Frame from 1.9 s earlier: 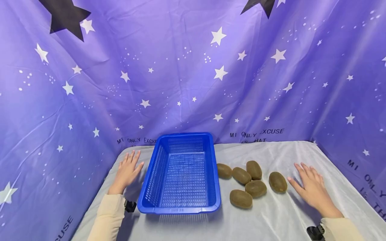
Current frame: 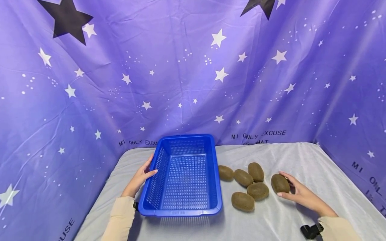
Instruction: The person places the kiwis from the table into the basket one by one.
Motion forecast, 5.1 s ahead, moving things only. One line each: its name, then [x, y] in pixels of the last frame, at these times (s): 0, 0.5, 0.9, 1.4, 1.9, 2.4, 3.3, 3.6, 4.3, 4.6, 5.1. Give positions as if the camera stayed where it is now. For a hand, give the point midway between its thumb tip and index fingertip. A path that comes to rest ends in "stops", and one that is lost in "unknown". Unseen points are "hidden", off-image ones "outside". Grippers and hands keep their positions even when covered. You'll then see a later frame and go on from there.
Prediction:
brown kiwi: [280, 184] [280, 184] [281, 184] [281, 183] [274, 180] [264, 176] [242, 175] [233, 173] [212, 170] [208, 169] [207, 170]
right hand: [284, 183] [283, 183] [283, 183] [284, 182] [277, 179] [267, 176] [244, 175] [235, 173] [214, 169] [210, 168] [208, 170]

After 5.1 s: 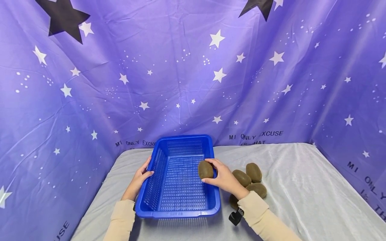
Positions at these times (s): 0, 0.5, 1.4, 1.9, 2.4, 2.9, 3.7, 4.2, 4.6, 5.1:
brown kiwi: [206, 171] [206, 172] [188, 187] stops
right hand: [206, 170] [206, 172] [219, 173] [235, 176] [247, 179] [255, 184] [259, 187] [259, 188] [257, 189] [256, 189]

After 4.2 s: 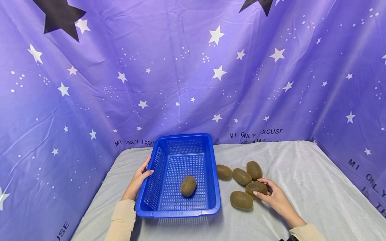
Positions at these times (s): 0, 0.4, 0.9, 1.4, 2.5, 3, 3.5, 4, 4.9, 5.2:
brown kiwi: [256, 190] [256, 190] [256, 189] [256, 189] [253, 185] [248, 181] [241, 177] [234, 174] [221, 169] [216, 169]
right hand: [260, 186] [258, 188] [257, 188] [257, 189] [255, 185] [249, 180] [242, 176] [235, 173] [222, 168] [218, 168]

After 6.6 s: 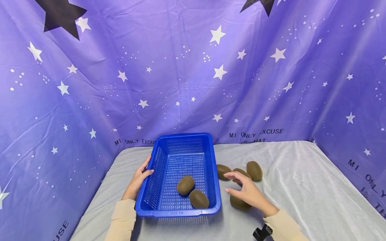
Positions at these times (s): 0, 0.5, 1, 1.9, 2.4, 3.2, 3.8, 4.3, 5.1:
brown kiwi: [240, 202] [240, 202] [241, 199] [239, 193] [235, 181] [226, 169] [215, 171] [209, 172] [203, 175]
right hand: [229, 184] [239, 193] [240, 199] [237, 194] [232, 181] [223, 168] [213, 170] [206, 172] [201, 175]

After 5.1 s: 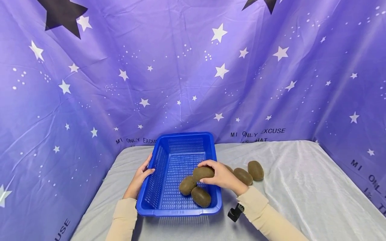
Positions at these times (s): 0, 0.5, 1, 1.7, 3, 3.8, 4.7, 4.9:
brown kiwi: [256, 171] [256, 171] [256, 171] [256, 171] [257, 168] [255, 166] [245, 165] [243, 164]
right hand: [202, 174] [213, 172] [231, 169] [251, 166] [258, 166] [256, 164] [246, 162] [243, 161]

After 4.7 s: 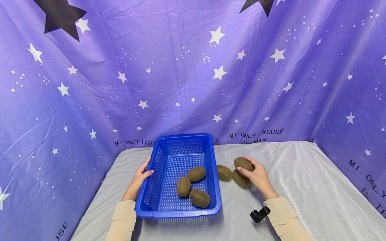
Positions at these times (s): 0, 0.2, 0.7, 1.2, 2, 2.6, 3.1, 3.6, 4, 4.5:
brown kiwi: [244, 165] [241, 165] [232, 166] [223, 168] [211, 170] [202, 175] [202, 178] [202, 183] stops
right hand: [244, 162] [241, 162] [232, 163] [223, 165] [209, 169] [200, 175] [200, 178] [213, 175] [227, 173] [239, 171]

